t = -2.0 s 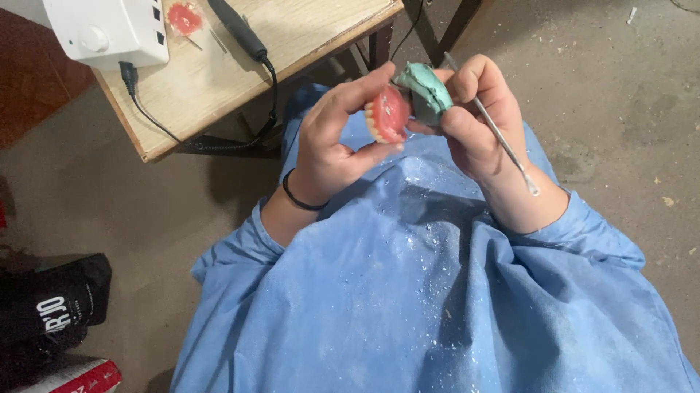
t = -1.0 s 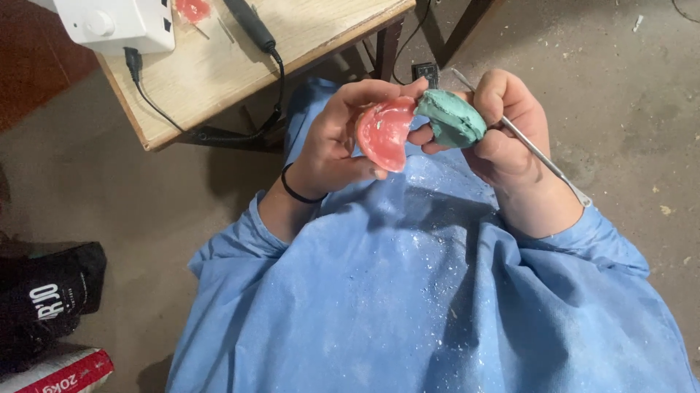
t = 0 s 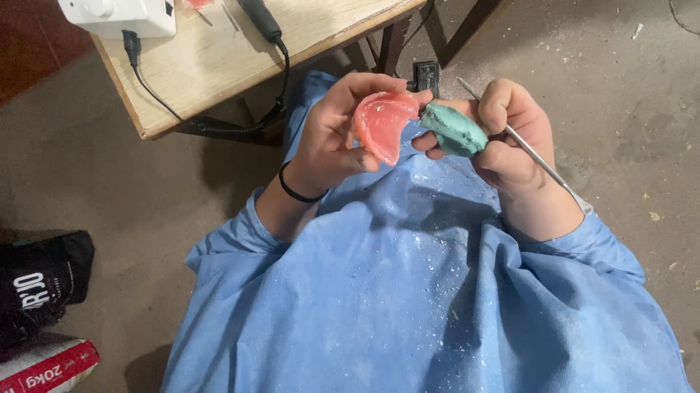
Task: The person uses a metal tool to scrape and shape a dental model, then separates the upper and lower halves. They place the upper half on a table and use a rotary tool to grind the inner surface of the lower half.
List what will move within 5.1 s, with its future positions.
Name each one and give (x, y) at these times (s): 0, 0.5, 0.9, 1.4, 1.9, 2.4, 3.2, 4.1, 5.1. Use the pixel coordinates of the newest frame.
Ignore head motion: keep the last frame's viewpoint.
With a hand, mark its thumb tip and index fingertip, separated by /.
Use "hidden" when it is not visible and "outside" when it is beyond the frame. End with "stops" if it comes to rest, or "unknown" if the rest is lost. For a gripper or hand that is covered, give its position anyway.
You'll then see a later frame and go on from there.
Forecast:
pink denture with teeth: (383, 124) (397, 132) (406, 148) (406, 148) (408, 147) (349, 103) (280, 70) (297, 74) (316, 104)
green dental cast: (453, 129) (489, 136) (484, 142) (480, 143) (479, 142) (473, 76) outside outside outside
metal wax spatula: (525, 145) (557, 141) (562, 145) (560, 145) (559, 145) (543, 102) (349, 1) (419, 96) (429, 128)
left hand: (374, 170)/(399, 88) (400, 173)/(411, 91) (403, 189)/(423, 109) (408, 189)/(426, 109) (408, 187)/(425, 110) (351, 134)/(360, 68) (264, 91)/(299, 18) (292, 108)/(303, 30) (313, 141)/(324, 62)
right hand: (481, 151)/(492, 125) (532, 136)/(521, 123) (530, 148)/(522, 127) (524, 158)/(520, 127) (524, 156)/(518, 124) (505, 50)/(495, 60) outside (363, 82)/(374, 72) (356, 102)/(381, 107)

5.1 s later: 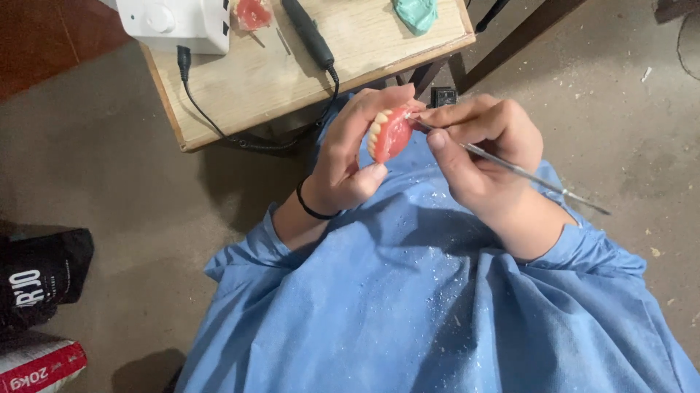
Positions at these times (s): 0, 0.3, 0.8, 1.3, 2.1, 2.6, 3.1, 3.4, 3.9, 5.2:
pink denture with teeth: (390, 132) (385, 126) (402, 132) (406, 130) (418, 112) (444, 69) (425, 60) (346, 94) (282, 75) (259, 70)
metal wax spatula: (509, 166) (500, 184) (465, 154) (487, 122) hidden hidden hidden hidden hidden hidden
gray rotary handpiece: (307, 32) (307, 32) (307, 32) (307, 32) (307, 32) (307, 32) (307, 32) (307, 32) (297, 10) (363, 124)
left hand: (381, 166)/(406, 94) (379, 153)/(402, 90) (392, 148)/(415, 106) (396, 140)/(424, 118) (415, 114)/(430, 92) (445, 64)/(448, 47) (423, 72)/(432, 41) (354, 107)/(348, 74) (291, 90)/(266, 57) (278, 61)/(328, 73)
right hand: (436, 134)/(459, 141) (433, 135)/(457, 147) (423, 115)/(458, 132) (464, 83)/(490, 86) outside unknown

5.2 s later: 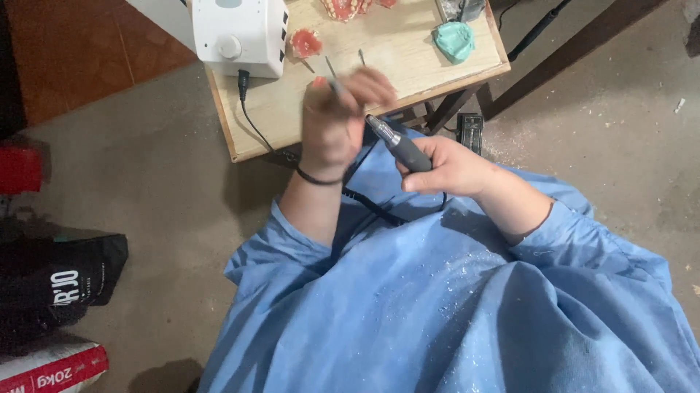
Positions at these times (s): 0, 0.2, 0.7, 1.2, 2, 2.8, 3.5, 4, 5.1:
pink denture with teeth: (318, 84) (318, 84) (318, 84) (318, 84) (318, 84) (318, 84) (318, 84) (318, 84) (326, 106)
gray rotary handpiece: (401, 146) (412, 142) (429, 128) (439, 126) (436, 136) (444, 140) (440, 143) (456, 139) (601, 165)
silver flame-shaped bur: (335, 87) (365, 17) (395, 54) stops
green-tipped grinding bur: (362, 59) (362, 59) (380, 64) (397, 69) (406, 103) (407, 102) (407, 101) (451, 91) hidden
left hand: (343, 90)/(380, 100) (374, 29)/(355, 51) (356, 60)/(356, 63) (397, 57)/(394, 38) (403, 87)/(395, 80) (425, 109)/(419, 107) (376, 88)/(347, 45) (279, 52)/(245, 14) (350, 108)/(320, 85)
right hand: (402, 188)/(410, 177) (409, 183)/(423, 172) (418, 167)/(436, 158) (422, 152)/(423, 133) (421, 159)/(418, 136) (461, 117)/(454, 143) (454, 126)/(423, 141) (444, 146)/(445, 146) (610, 168)/(682, 123)

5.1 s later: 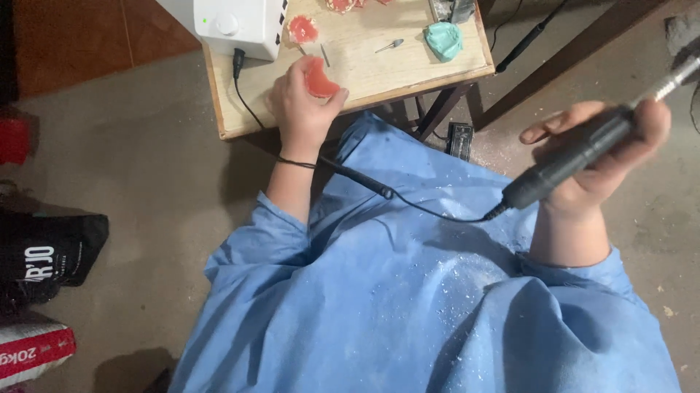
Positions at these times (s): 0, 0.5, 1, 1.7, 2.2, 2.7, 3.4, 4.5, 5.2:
pink denture with teeth: (319, 79) (404, 99) (427, 129) (431, 146) (430, 149) (432, 147) stops
gray rotary handpiece: (574, 153) (572, 198) (577, 186) (564, 199) (564, 197) (565, 195) (568, 192) stops
green-tipped grinding bur: hidden (516, 91) (458, 118) (444, 133) stops
left hand: (345, 90)/(316, 64) (422, 130)/(409, 61) (424, 170)/(450, 107) (433, 179)/(450, 121) (433, 180)/(450, 126) stops
right hand: (582, 156)/(647, 111) (538, 163)/(524, 133) (510, 158)/(533, 141) (492, 171)/(515, 156) (491, 169)/(513, 154) (492, 170)/(512, 152) (494, 166)/(514, 153) stops

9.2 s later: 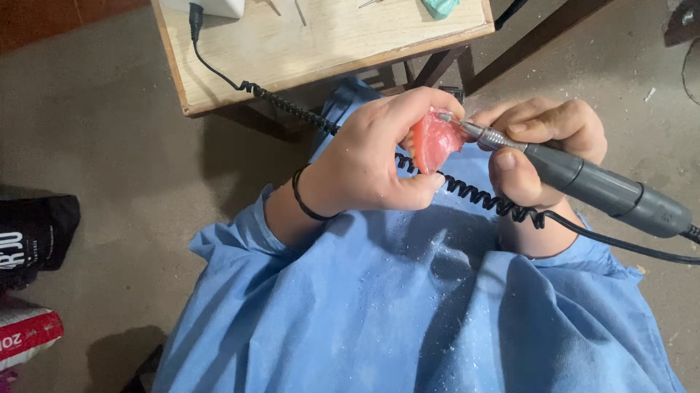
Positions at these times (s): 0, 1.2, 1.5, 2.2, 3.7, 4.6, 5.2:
gray rotary handpiece: (580, 178) (584, 184) (572, 191) (568, 182) stops
green-tipped grinding bur: (446, 117) (460, 121) (451, 118) (445, 116) stops

